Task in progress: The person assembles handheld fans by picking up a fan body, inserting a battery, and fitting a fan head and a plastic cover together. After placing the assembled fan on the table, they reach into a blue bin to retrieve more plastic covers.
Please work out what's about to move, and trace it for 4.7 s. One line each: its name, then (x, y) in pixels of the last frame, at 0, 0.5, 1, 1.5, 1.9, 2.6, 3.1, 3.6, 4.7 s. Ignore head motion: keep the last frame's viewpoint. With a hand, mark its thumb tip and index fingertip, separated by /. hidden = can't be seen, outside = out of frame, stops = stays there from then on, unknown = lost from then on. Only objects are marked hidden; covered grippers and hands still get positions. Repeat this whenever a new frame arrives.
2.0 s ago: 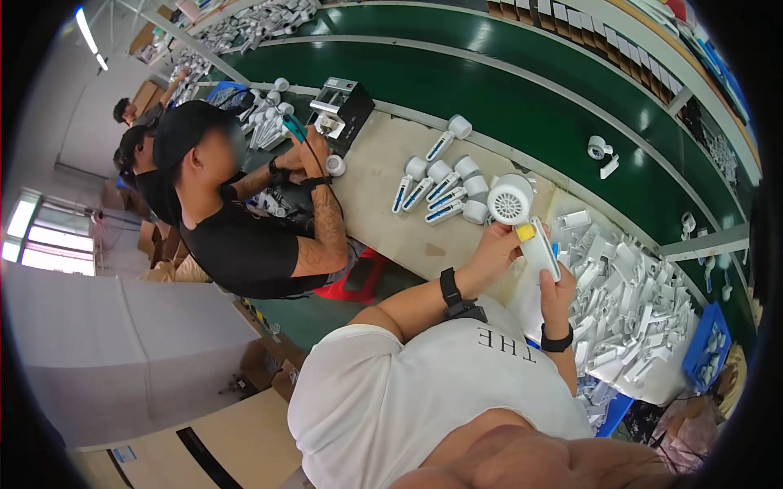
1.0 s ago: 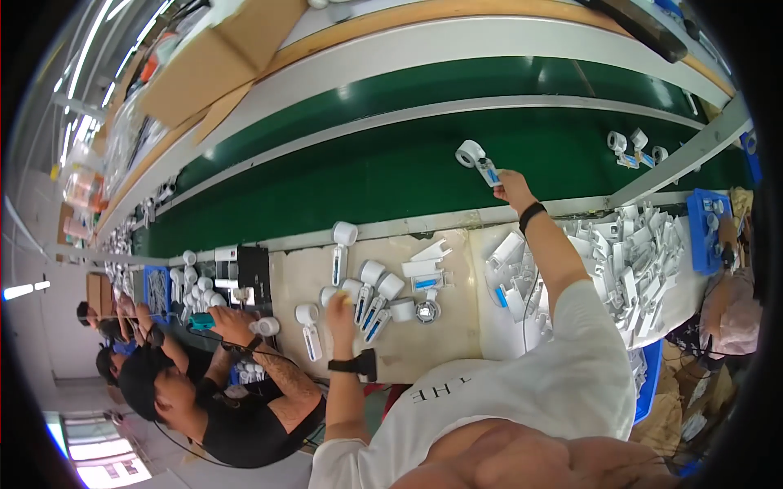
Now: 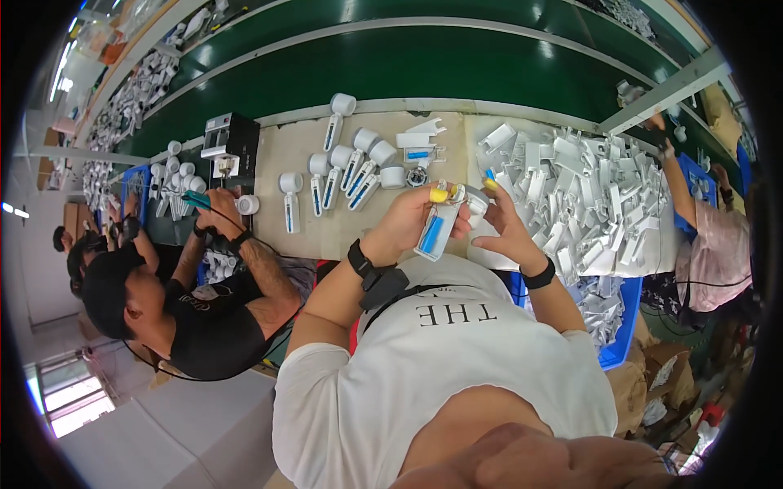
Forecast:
white handheld fan: (450, 214) (471, 185) (477, 200) (470, 213) (424, 166) (430, 177) (476, 176) (435, 163) (283, 135)
white plastic cover: hidden hidden hidden hidden (504, 184) (461, 192) (497, 197) (471, 188) hidden
left hand: (444, 189)/(463, 193) (456, 208)/(457, 200) (461, 214)/(457, 204) (456, 235)/(452, 231) (414, 174)/(429, 170) (425, 182)/(433, 175) (479, 182)/(481, 172) (442, 166)/(451, 155) (289, 149)/(284, 146)
right hand: (474, 241)/(479, 189) (499, 199)/(500, 171) (507, 207)/(497, 164) (480, 220)/(466, 195) (497, 185)/(507, 169) (461, 206)/(469, 165) (488, 201)/(498, 170) (480, 199)/(483, 202) (421, 196)/(428, 169)

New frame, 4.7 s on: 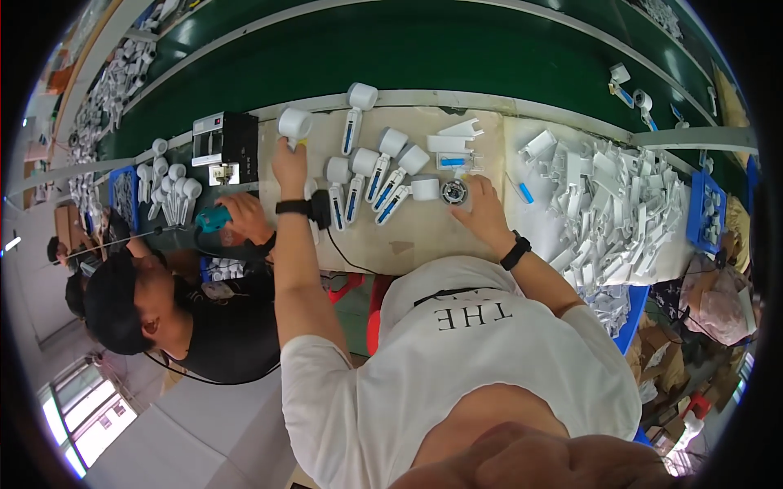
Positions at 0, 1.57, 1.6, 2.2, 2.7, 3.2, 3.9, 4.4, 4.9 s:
white handheld fan: (294, 132) (297, 159) stops
white handheld fan: (455, 181) (521, 221) (522, 227) (528, 233) (524, 230) (512, 229) (490, 226) (482, 231) (462, 196)
left hand: (300, 146)/(293, 142) (495, 269)/(502, 248) (493, 272)/(500, 249) (513, 254)/(521, 244) (505, 255)/(501, 246) (503, 270)/(494, 248) (498, 250)/(498, 249) (494, 250)/(497, 245) (469, 205)/(485, 195)
right hand: (457, 207)/(465, 178) (543, 255)/(545, 194) (541, 258)/(547, 196) (555, 265)/(566, 204) (542, 269)/(558, 215) (532, 262)/(534, 212) (517, 224)/(508, 199) (506, 222)/(499, 193) (571, 166)/(574, 154)

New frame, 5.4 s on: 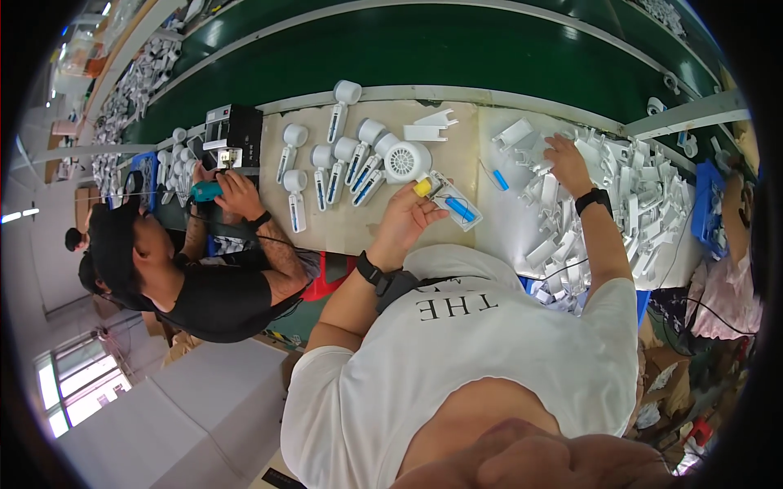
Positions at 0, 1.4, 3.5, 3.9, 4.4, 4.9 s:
white handheld fan: (427, 180) (404, 187) (277, 145) stops
white handheld fan: hidden hidden (636, 97) (628, 94) (564, 66) (451, 202)
white plastic cover: (547, 159) (436, 205) hidden hidden hidden hidden
left hand: (422, 184)/(436, 176) (419, 192)/(418, 175) (280, 154)/(274, 147) (333, 186)/(328, 162) (475, 156)/(464, 117) (425, 184)/(443, 176)
right hand: (556, 166)/(545, 149) (429, 218)/(439, 179) (539, 143)/(539, 141) (610, 92)/(609, 79) (566, 71)/(570, 52) (500, 176)/(494, 140)

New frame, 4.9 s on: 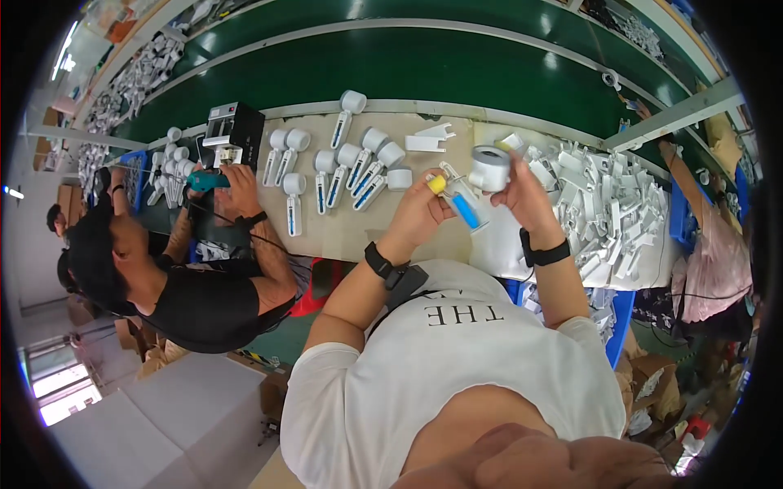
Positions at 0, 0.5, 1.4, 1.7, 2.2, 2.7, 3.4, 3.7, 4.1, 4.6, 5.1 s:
white handheld fan: (475, 183) (466, 224) (488, 220) (489, 222) (476, 204) (462, 173) (450, 184) (452, 187) (437, 173) (443, 165) (422, 167)
white plastic cover: hidden hidden hidden hidden hidden (530, 198) (474, 203) (473, 203) (465, 193) (472, 196) (450, 193)
left hand: (437, 180)/(453, 174) (445, 196)/(464, 203) (472, 236)/(470, 220) (466, 248)/(466, 234) (461, 222)/(465, 226) (451, 185)/(463, 179) (435, 186)/(445, 177) (443, 191)/(449, 176) (441, 176)/(445, 159) (448, 170)/(456, 158) (426, 172)/(428, 155)
right hand: (506, 173)/(496, 146) (489, 227)/(501, 186) (513, 227)/(503, 186) (494, 226)/(488, 194) (519, 206)/(511, 191) (539, 200)/(532, 188) (471, 218)/(475, 179) (471, 217)/(476, 178) (476, 213)/(480, 190) (475, 215)/(481, 216) (462, 207)/(461, 200)

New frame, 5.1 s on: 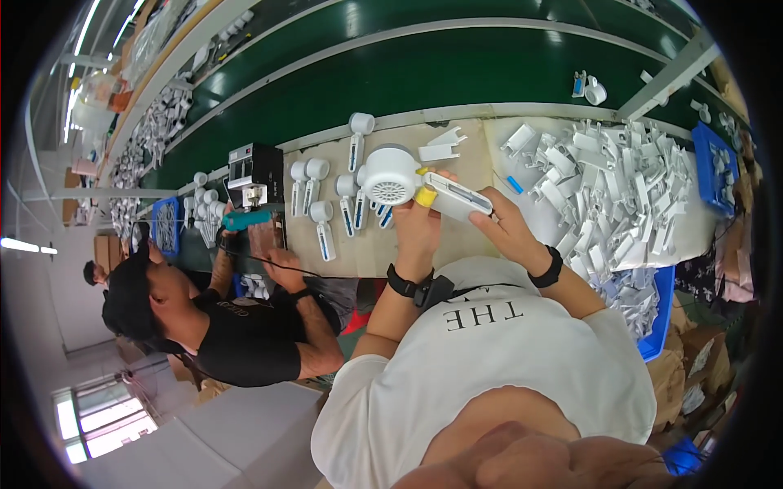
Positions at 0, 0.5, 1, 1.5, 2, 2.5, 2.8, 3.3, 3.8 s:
white handheld fan: (420, 186) (424, 177) (422, 176) (425, 175) (333, 144) stops
white handheld fan: (589, 89) (589, 89) (589, 89) (589, 89) (589, 89) (589, 89) (561, 37) (522, 110) (454, 203)
left hand: (431, 187)/(430, 169) (425, 176)/(435, 162) (422, 174)/(432, 163) (423, 175)/(437, 165) (341, 155)/(334, 152) (337, 157)/(330, 149) (341, 160)/(333, 146) (416, 155)/(442, 155) (458, 191)/(495, 189)
right hand: (474, 214)/(473, 206) (473, 206)/(484, 206) (462, 213)/(471, 210) (463, 215)/(470, 210) (508, 237)/(511, 228) (549, 131)/(556, 123) (548, 105)/(562, 89) (512, 162)/(501, 113) (527, 219)/(535, 172)

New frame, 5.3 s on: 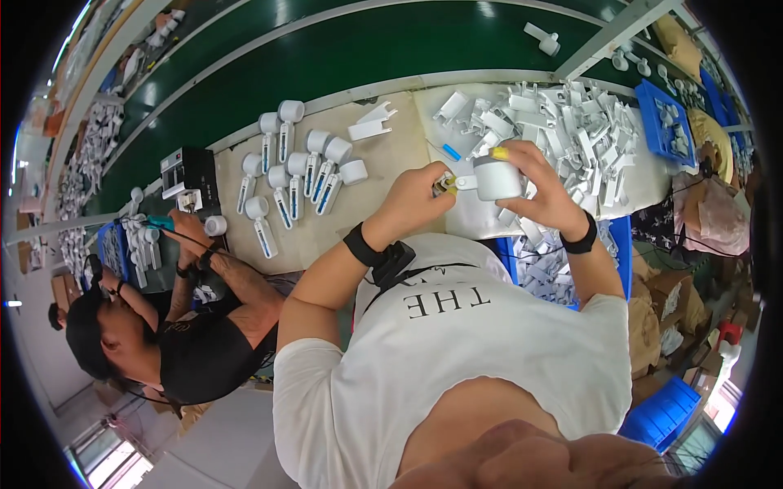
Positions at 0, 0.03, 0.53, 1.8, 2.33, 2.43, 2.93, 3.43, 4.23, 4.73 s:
white handheld fan: (475, 182) (475, 183) (464, 185) (389, 144) (379, 169) (369, 169) (374, 176) (258, 134) (350, 138) hidden
white plastic cover: hidden hidden hidden (416, 154) (407, 173) (407, 173) (415, 185) hidden hidden hidden
left hand: (448, 199)/(446, 186) (449, 200)/(446, 185) (452, 209)/(444, 198) (383, 153)/(388, 145) (385, 164)/(386, 153) (377, 162)/(379, 150) (381, 167)/(388, 151) (286, 148)/(280, 145) (501, 247)/(509, 240) (566, 249)/(559, 231)
right hand: (505, 196)/(500, 155) (504, 197)/(497, 154) (480, 193)/(461, 166) (414, 166)/(414, 128) (404, 183)/(402, 144) (410, 182)/(412, 146) (427, 195)/(432, 197) (458, 242)/(456, 227) (541, 293)/(551, 301) (594, 275)/(595, 284)

